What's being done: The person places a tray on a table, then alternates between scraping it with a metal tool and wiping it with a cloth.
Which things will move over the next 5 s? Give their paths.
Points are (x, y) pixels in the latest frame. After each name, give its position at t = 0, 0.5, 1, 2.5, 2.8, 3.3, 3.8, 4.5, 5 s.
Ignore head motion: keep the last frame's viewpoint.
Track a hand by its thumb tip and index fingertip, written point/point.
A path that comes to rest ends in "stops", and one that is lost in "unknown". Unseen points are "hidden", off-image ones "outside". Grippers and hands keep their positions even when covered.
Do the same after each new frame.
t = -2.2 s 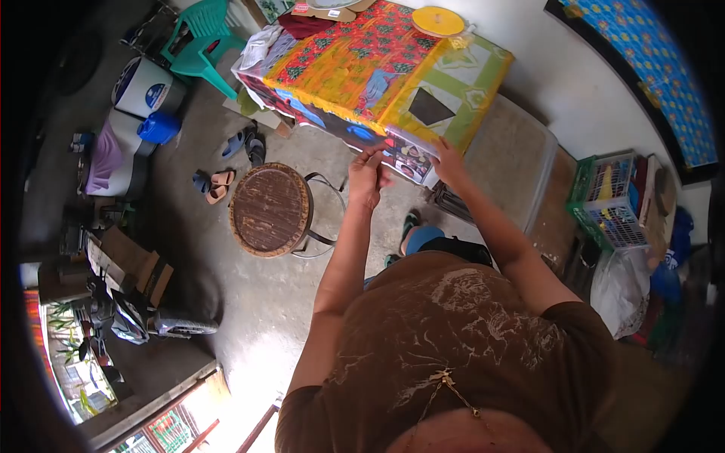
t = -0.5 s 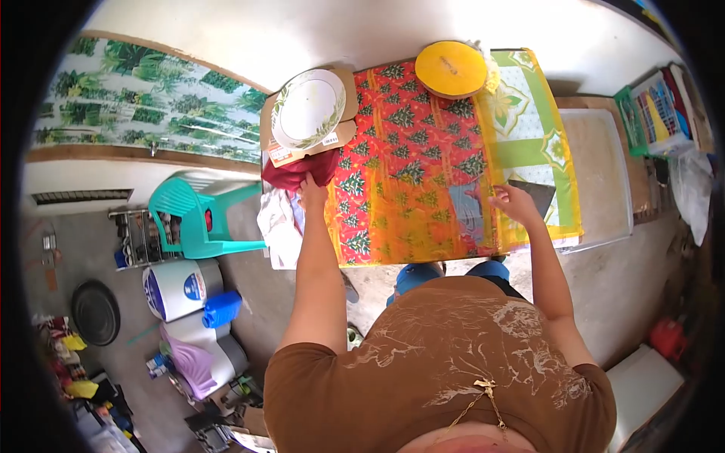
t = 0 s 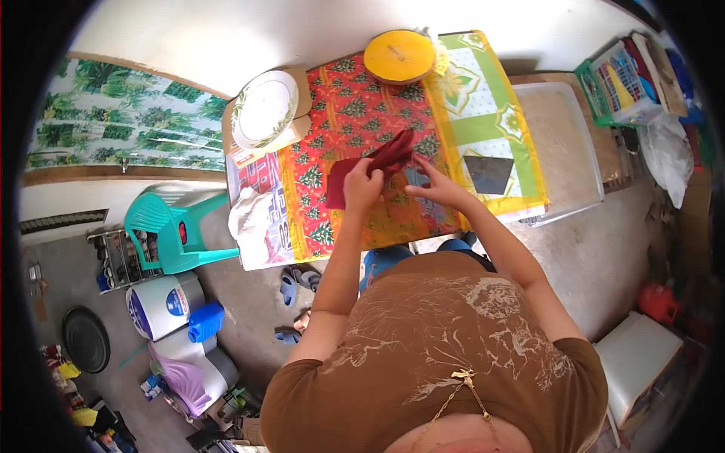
dark red cloth: (374, 165) (409, 172) (392, 146) (413, 145) (413, 145) (413, 145) (413, 145) hidden hidden
metal baking tray: (558, 147) (558, 147) (558, 147) (556, 146) (572, 146) (549, 140) (475, 150) (399, 207) (380, 200)
left hand: (382, 169)/(377, 162) (397, 158)/(395, 144) (406, 169)/(390, 144) (555, 162)/(521, 157) (561, 162)/(537, 156) (513, 122)/(511, 122) (409, 147)/(416, 147) (334, 219)/(341, 218) (313, 214)/(319, 212)
right hand: (409, 186)/(414, 160) (401, 164)/(397, 146) (506, 144)/(513, 139) (597, 148)/(596, 155) (623, 154)/(621, 159) (600, 171)/(596, 173) (534, 166)/(531, 169) (458, 206)/(461, 202) (445, 199)/(450, 188)

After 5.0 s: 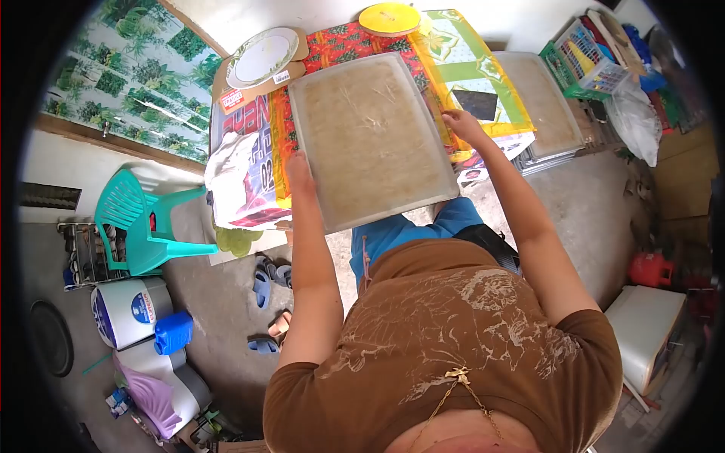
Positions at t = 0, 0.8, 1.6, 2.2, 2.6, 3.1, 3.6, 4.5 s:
dark red cloth: hidden (393, 74) (454, 59) (463, 62) stops
metal baking tray: (370, 140) (354, 145) (377, 133) (392, 121) (392, 122) (390, 122) (387, 120) (387, 116)
dark metal scraper: (476, 104) (476, 104) (476, 104) (476, 104) (477, 132) (427, 164) (416, 165) (436, 80)
left hand: (300, 151)/(307, 150) (281, 174)/(287, 171) (310, 155)/(317, 155) (342, 143)/(328, 140) (348, 152)/(330, 142) (343, 143)/(330, 130) stops
right hand: (440, 118)/(443, 113) (409, 95)/(407, 86) (456, 65)/(459, 45) (469, 136)/(478, 98) (487, 157)/(477, 117) (446, 167)/(423, 155) (426, 173)/(404, 159) (433, 75)/(442, 54)

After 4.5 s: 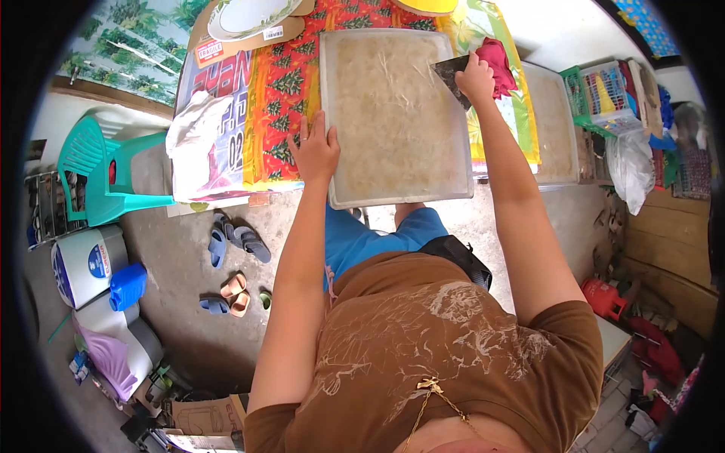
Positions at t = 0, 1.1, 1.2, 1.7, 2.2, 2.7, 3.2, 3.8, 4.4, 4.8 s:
dark metal scraper: (453, 77) (457, 70) (458, 62) (401, 61) (416, 52) (405, 34) (404, 49) (446, 83) (403, 99) (431, 46)
right hand: (453, 73)/(472, 53) (448, 68)/(481, 55) (449, 60)/(483, 49) (398, 65)/(422, 43) (411, 60)/(432, 35) (394, 40)/(423, 22) (389, 56)/(419, 38) (434, 83)/(471, 77) (397, 104)/(428, 88) (418, 44)/(452, 37)

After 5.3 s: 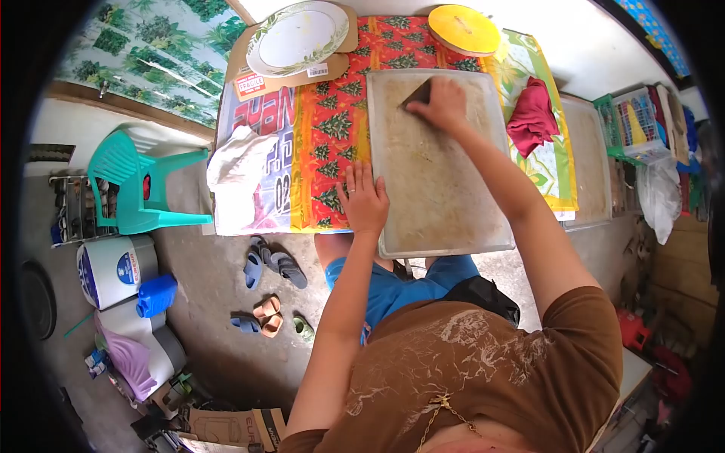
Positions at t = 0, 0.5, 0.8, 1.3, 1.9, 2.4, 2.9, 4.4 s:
dark metal scraper: (419, 97) (409, 144) (435, 157) (437, 169) (436, 167) (433, 166) (435, 166) (415, 86)
white cloth: (239, 170) (239, 170) (239, 170) (233, 137) (219, 43) (215, 48) (389, 11) (382, 30)
left hand: (379, 179)/(365, 165) (378, 179)/(360, 163) (287, 158)/(254, 156) (228, 147)/(214, 142) (221, 51)/(203, 50) (216, 46)/(209, 37) (392, 16)/outside (375, 170)/(365, 153)
right hand: (409, 108)/(433, 84) (398, 146)/(423, 120) (425, 146)/(455, 133) (429, 158)/(455, 144) (427, 161)/(455, 144) (428, 159)/(454, 144) (427, 160)/(454, 144) (402, 84)/(430, 68)

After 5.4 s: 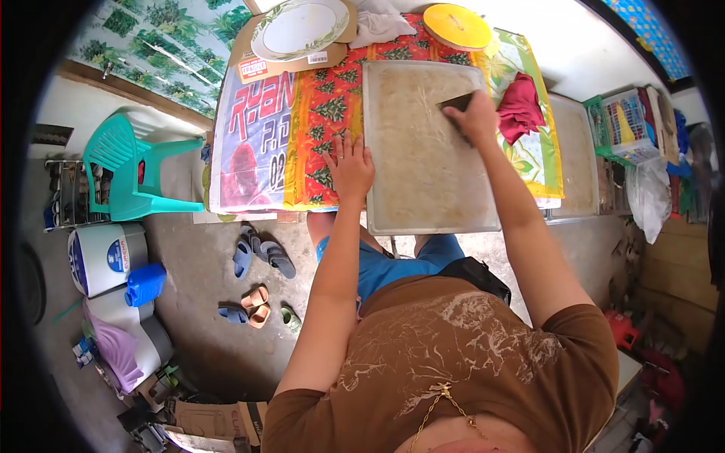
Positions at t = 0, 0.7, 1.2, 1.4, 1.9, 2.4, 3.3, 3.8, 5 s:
metal baking tray: (429, 147) (430, 148) (430, 147) (429, 147) (429, 145) (427, 143) (429, 150) (424, 144) (404, 141)
dark metal scraper: (458, 111) (430, 131) (417, 139) (435, 91) (393, 52) (387, 69) (390, 91) (470, 131) (416, 139)
left hand: (366, 149)/(357, 133) (367, 148)/(358, 133) (366, 150)/(357, 135) (366, 163)/(357, 146) (368, 166)/(360, 149) (367, 166)/(360, 150) (365, 190)/(358, 183) (362, 210)/(359, 202) (319, 156)/(299, 147)
right hand: (446, 111)/(474, 99) (418, 137)/(445, 120) (405, 143)/(432, 123) (422, 86)/(450, 77) (385, 57)/(404, 41) (378, 72)/(392, 55) (382, 82)/(405, 68) (460, 121)/(485, 115) (413, 147)/(417, 115)

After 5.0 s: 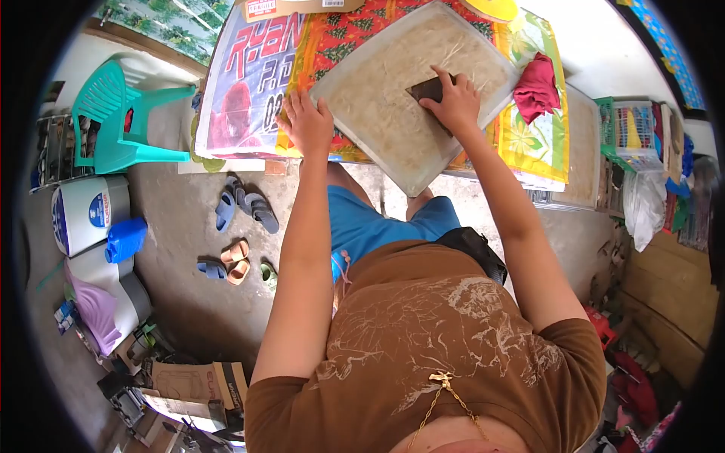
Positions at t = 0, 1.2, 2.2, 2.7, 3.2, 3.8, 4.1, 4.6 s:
dark metal scraper: (429, 94) (406, 101) (366, 83) (377, 70) (362, 68) (385, 83) (406, 108) (403, 125)
right hand: (425, 101)/(434, 69) (401, 116)/(400, 93) (364, 94)/(363, 77) (367, 77)/(371, 59) (356, 78)/(356, 59) (377, 83)/(384, 66) (395, 115)/(402, 96) (395, 132)/(400, 114)

